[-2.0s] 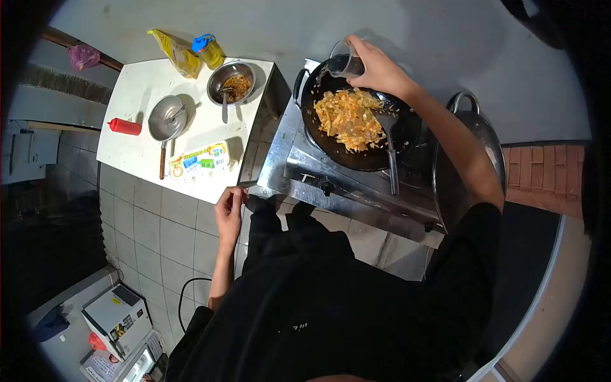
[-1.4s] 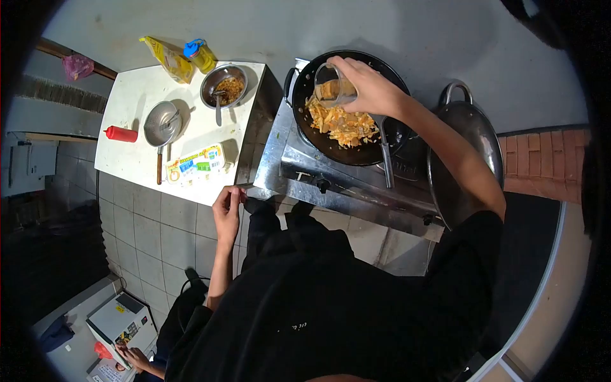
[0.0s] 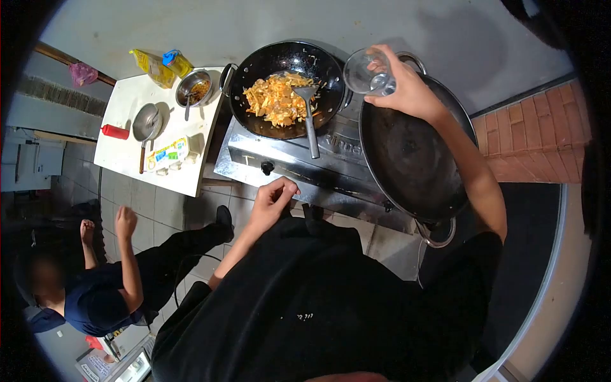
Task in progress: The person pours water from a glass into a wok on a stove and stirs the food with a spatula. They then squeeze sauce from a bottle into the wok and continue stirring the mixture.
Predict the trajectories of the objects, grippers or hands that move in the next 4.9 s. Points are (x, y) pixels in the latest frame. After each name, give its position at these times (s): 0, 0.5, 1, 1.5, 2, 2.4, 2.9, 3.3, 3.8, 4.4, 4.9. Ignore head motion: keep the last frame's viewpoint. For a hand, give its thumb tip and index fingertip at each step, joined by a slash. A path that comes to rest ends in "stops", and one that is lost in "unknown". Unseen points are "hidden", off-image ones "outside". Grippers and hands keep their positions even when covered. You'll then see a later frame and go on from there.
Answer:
clear drinking glass: (370, 74) (359, 70) (347, 78) (337, 81) (324, 80) (328, 77) (297, 96) (288, 92) (305, 89) (235, 99) (152, 122)
left hand: (293, 187)/(295, 195) (287, 169)/(290, 178) (281, 161)/(284, 169) (277, 160)/(281, 169) (269, 164)/(273, 173) (266, 165)/(271, 174) (259, 168)/(265, 177) (253, 171)/(257, 179) (259, 184)/(265, 191) (233, 197)/(240, 202) (157, 191)/(162, 197)
right hand: (370, 98)/(372, 50) (363, 88)/(355, 48) (360, 91)/(340, 55) (350, 93)/(328, 58) (336, 94)/(318, 56) (338, 90)/(319, 54) (315, 107)/(281, 83) (304, 109)/(277, 72) (324, 94)/(287, 69) (214, 119)/(234, 63) (147, 134)/(155, 105)

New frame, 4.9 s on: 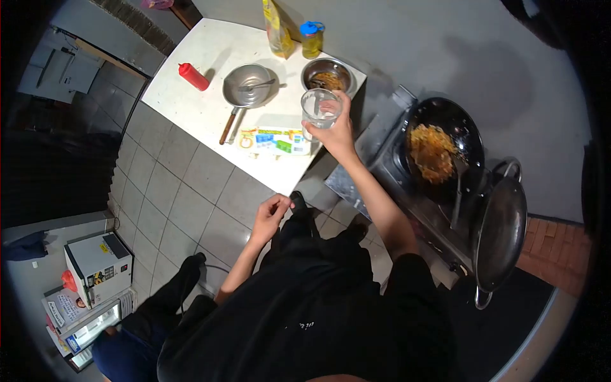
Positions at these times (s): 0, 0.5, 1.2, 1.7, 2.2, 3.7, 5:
clear drinking glass: (320, 113) (275, 94) (278, 98) stops
slotted metal spatula: (459, 187) (459, 187) (459, 187) (460, 185) (477, 171) (461, 193) (465, 153)
left hand: (288, 200)/(291, 208) (243, 183)/(248, 192) (257, 154)/(258, 163) (393, 120)/(384, 119) (415, 117)/(406, 115) (409, 120)/(402, 119) (413, 122)/(405, 118)
right hand: (304, 124)/(332, 93) (269, 105)/(281, 83) (284, 133)/(290, 109) (459, 212)/(473, 204) (482, 200)/(487, 195) (467, 225)/(470, 206) (484, 156)/(484, 154)

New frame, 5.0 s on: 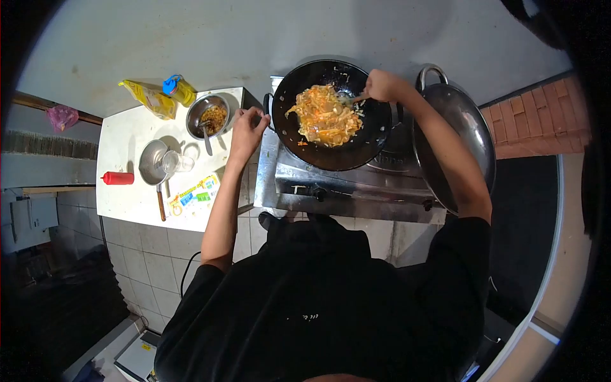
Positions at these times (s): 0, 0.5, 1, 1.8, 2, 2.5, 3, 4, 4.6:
slotted metal spatula: (356, 99) (330, 72) (314, 88) (361, 63) (358, 92) (342, 112) (360, 102) (362, 87) (342, 114)
right hand: (370, 91)/(372, 88) (345, 62)/(338, 58) (327, 78)/(316, 76) (376, 60)/(373, 56) (365, 87)/(368, 89) (369, 115)/(367, 114) (373, 106)/(381, 104) (371, 84)/(375, 84) (370, 111)/(365, 110)

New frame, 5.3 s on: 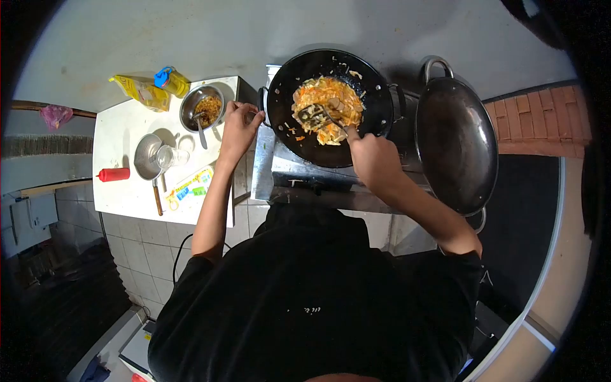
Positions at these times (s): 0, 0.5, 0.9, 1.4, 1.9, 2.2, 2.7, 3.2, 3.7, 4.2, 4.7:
slotted metal spatula: (331, 121) (327, 114) (343, 116) (337, 132) (347, 114) (360, 106) (317, 126) (385, 88) (350, 88) (327, 82) (352, 95)
right hand: (361, 152)/(355, 129) (349, 150)/(348, 126) (366, 150)/(362, 123) (353, 175)/(352, 143) (366, 145)/(366, 129) (395, 126)/(395, 124) (342, 157)/(337, 133) (403, 98)/(404, 91) (378, 92)/(381, 91) (351, 79)/(347, 77) (370, 95)/(374, 95)

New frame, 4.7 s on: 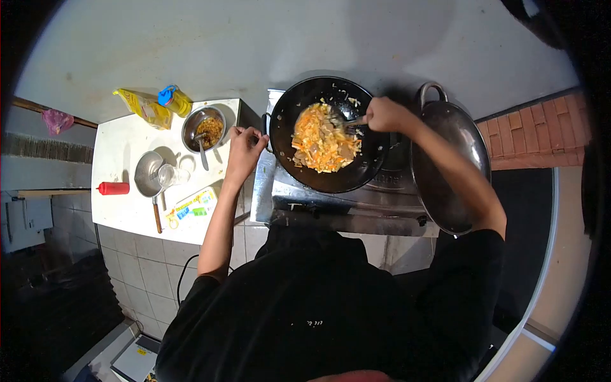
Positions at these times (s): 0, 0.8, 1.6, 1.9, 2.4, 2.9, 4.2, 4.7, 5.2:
slotted metal spatula: (351, 122) (370, 116) (353, 132) (344, 136) (350, 132) (357, 148) stops
red squeeze sauce bottle: (114, 188) (114, 188) (114, 188) (114, 188) (114, 188) (114, 188) (114, 189) (85, 162) (306, 193)
left hand: (266, 139)/(259, 139) (266, 138)/(258, 137) (267, 138)/(259, 138) (266, 138)/(259, 137) (267, 139)/(259, 138) (209, 159)/(198, 154) (111, 179)/(105, 189) (81, 159)/(68, 162) (326, 214)/(292, 179)
right hand: (368, 123)/(372, 122) (391, 129)/(394, 127) (375, 144)/(377, 146) (372, 144)/(373, 144) (368, 133)/(371, 135) (392, 166)/(400, 154) (233, 220)/(228, 206) (202, 227)/(200, 216) (353, 154)/(306, 158)

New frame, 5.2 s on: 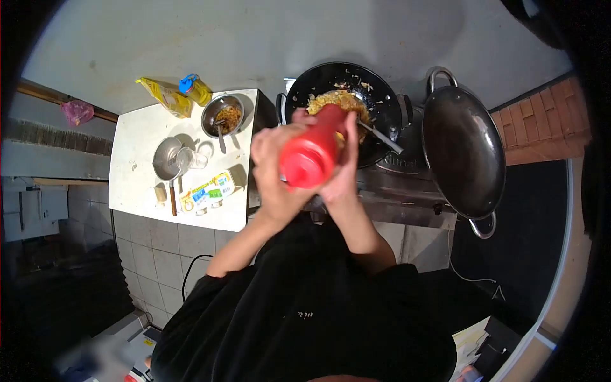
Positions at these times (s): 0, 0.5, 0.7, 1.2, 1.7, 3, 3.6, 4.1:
red squeeze sauce bottle: (315, 148) (463, 72) (375, 78) (359, 60) (377, 47) (380, 44) (345, 41) (363, 46)
left hand: (334, 167)/(300, 128) (296, 176)/(286, 161) (295, 184)/(288, 174) (270, 184)/(264, 175) (281, 168)/(276, 160) (279, 154)/(275, 147) (266, 155)/(263, 147) (268, 154)/(265, 147)
right hand: (359, 113)/(314, 115) (488, 62)/(475, 45) (363, 56)/(379, 48) (345, 31)/(367, 26) (362, 24)/(385, 18) (367, 26)/(383, 18) (327, 26)/(348, 14) (349, 25)/(367, 17)

